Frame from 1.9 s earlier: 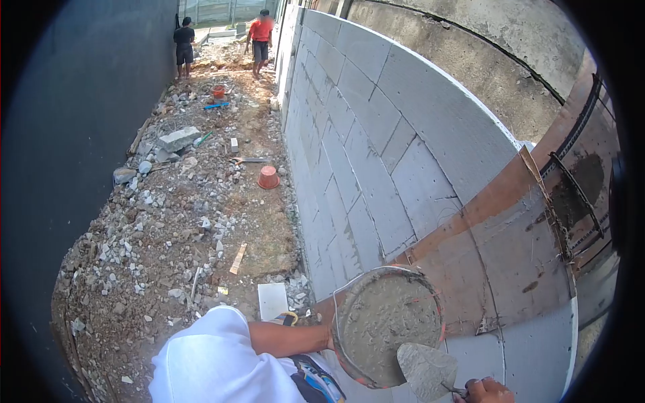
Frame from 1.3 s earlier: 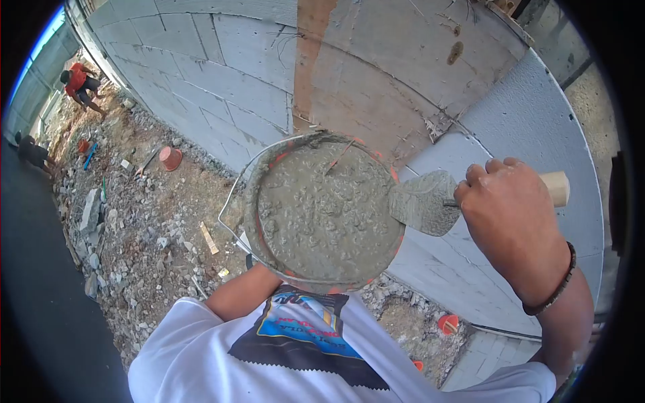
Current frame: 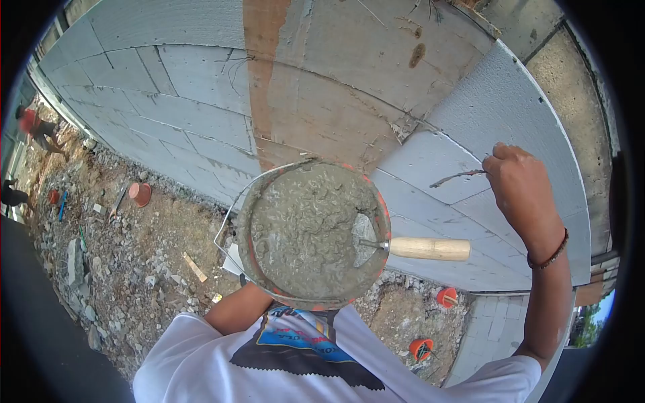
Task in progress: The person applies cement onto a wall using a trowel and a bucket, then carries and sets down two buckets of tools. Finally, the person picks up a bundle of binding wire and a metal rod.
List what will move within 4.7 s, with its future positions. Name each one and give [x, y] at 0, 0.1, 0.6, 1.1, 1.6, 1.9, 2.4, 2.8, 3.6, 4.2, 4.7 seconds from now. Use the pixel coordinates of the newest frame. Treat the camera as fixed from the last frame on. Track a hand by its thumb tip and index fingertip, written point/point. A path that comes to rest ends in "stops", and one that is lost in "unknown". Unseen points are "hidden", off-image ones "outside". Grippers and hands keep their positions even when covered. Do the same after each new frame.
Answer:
wooden-handled trowel: hidden hidden [393, 259] [386, 264] [451, 215] hidden hidden [419, 182] [350, 238] hidden [456, 32]
thin cement-coated stick: [459, 176] [478, 205] hidden hidden hidden hidden hidden hidden hidden hidden hidden
right hand: [500, 175]/[497, 170] [500, 186]/[500, 177] [413, 267]/[424, 257] [403, 273]/[408, 251] [485, 233]/[495, 201] unknown

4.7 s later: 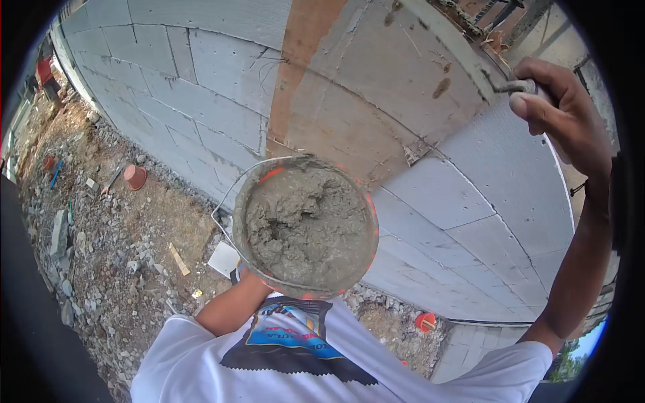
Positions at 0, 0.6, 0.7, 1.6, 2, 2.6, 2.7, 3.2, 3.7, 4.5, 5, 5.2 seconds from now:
wooden-handled trowel: [489, 79] [366, 251] [354, 256] [357, 230] [520, 4] [497, 24] [416, 144] [345, 207] [357, 231] [391, 228] hidden hidden
right hand: [515, 94]/[515, 90] [386, 257]/[393, 247] [364, 262]/[371, 252] [379, 240]/[384, 223] [547, 19]/[537, 53] [522, 54]/[513, 61] [462, 157]/[470, 150] [365, 215]/[368, 210] [369, 242]/[378, 232] [412, 240]/[417, 225] unknown

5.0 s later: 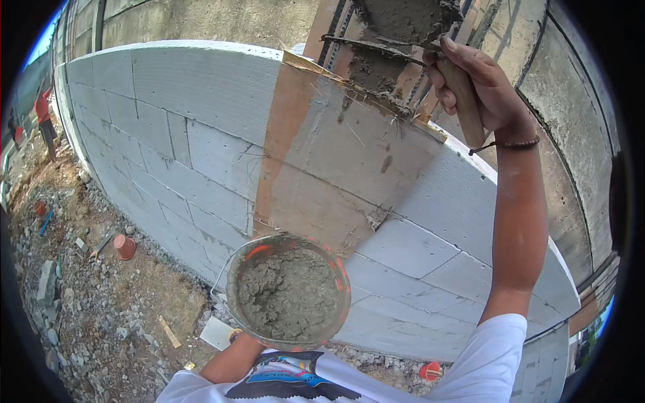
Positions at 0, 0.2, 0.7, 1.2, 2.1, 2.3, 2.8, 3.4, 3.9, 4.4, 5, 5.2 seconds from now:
wooden-handled trowel: [435, 48] [419, 43] [340, 250] [308, 277] [316, 302] [325, 297] [366, 228] [428, 34] [446, 57] [277, 282] [329, 263] [310, 290]
left hand: [277, 295]/[311, 248] [274, 285]/[317, 258] [256, 269]/[287, 263] [258, 273]/[279, 266] unknown
right hand: [448, 37]/[431, 61] [426, 30]/[410, 46] [367, 252]/[372, 241] [335, 289]/[326, 272] [327, 309]/[332, 300] [339, 302]/[342, 294] [392, 232]/[396, 219] [439, 21]/[421, 33] [454, 110]/[454, 96] [303, 292]/[297, 285] [345, 279]/[342, 269] [329, 295]/[328, 290]

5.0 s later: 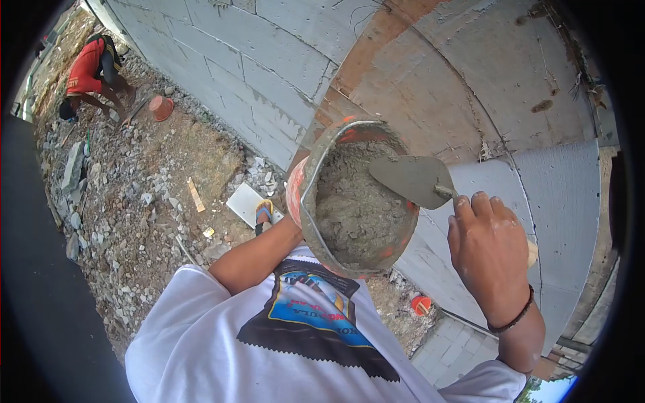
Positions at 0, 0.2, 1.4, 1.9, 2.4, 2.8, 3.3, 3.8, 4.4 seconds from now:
orange cement bucket: [353, 195] [355, 197] [360, 184] [372, 192] hidden hidden hidden hidden hidden
wooden-handled trowel: [443, 191] [394, 210] [402, 228] hidden hidden [479, 176] [473, 192] [450, 181] [453, 213]
left hand: [327, 170]/[341, 163] [332, 176]/[346, 172] [335, 166]/[354, 160] [363, 169]/[400, 161] unknown
right hand: [456, 225]/[458, 209] [417, 226]/[417, 219] [422, 240]/[426, 229] unknown

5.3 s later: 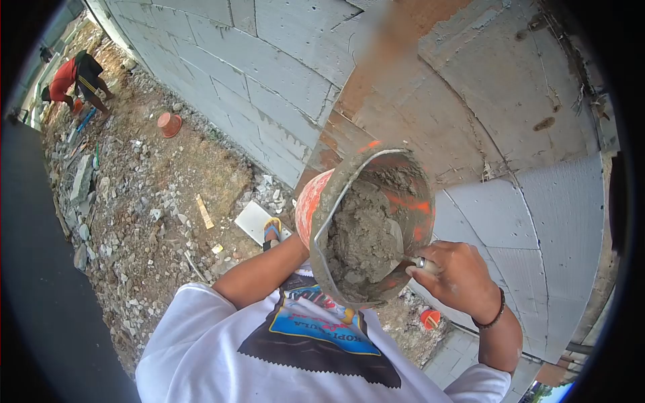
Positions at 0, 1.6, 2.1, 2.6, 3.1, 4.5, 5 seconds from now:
orange cement bucket: hidden hidden [356, 226] [313, 190] [282, 168] [313, 184] [342, 190]
wooden-handled trowel: [399, 258] [504, 190] [387, 184] [396, 226] [303, 179] [340, 211] [381, 225]
right hand: [417, 271]/[421, 257] [531, 236]/[520, 225] [404, 211]/[408, 204] [428, 241]/[425, 230] [340, 204]/[340, 197] [349, 220]/[352, 210] [403, 241]/[407, 227]

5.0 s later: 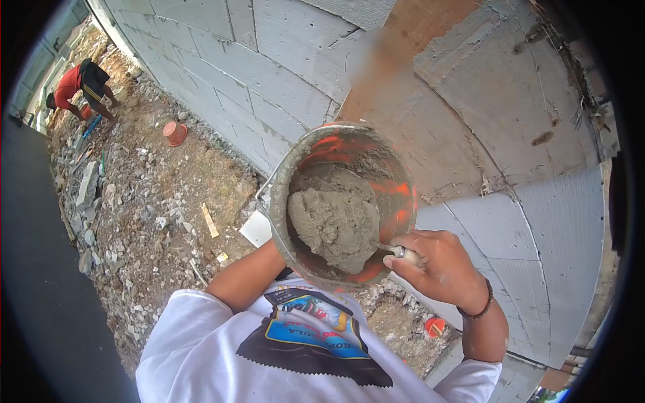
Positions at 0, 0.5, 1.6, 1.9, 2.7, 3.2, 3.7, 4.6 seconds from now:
orange cement bucket: [342, 206] [351, 225] [299, 213] [295, 224] [234, 245] [236, 230] [237, 214] [266, 198]
wooden-handled trowel: [375, 244] hidden [410, 218] [327, 198] [319, 200] [305, 214] [292, 227] [273, 201]
left hand: [312, 197]/[337, 200] [332, 246]/[360, 241] [297, 232]/[315, 227] [245, 239]/[281, 237] [239, 241]/[244, 233] [226, 217]/[234, 210] [228, 231]/[233, 226] [248, 225]/[248, 214]

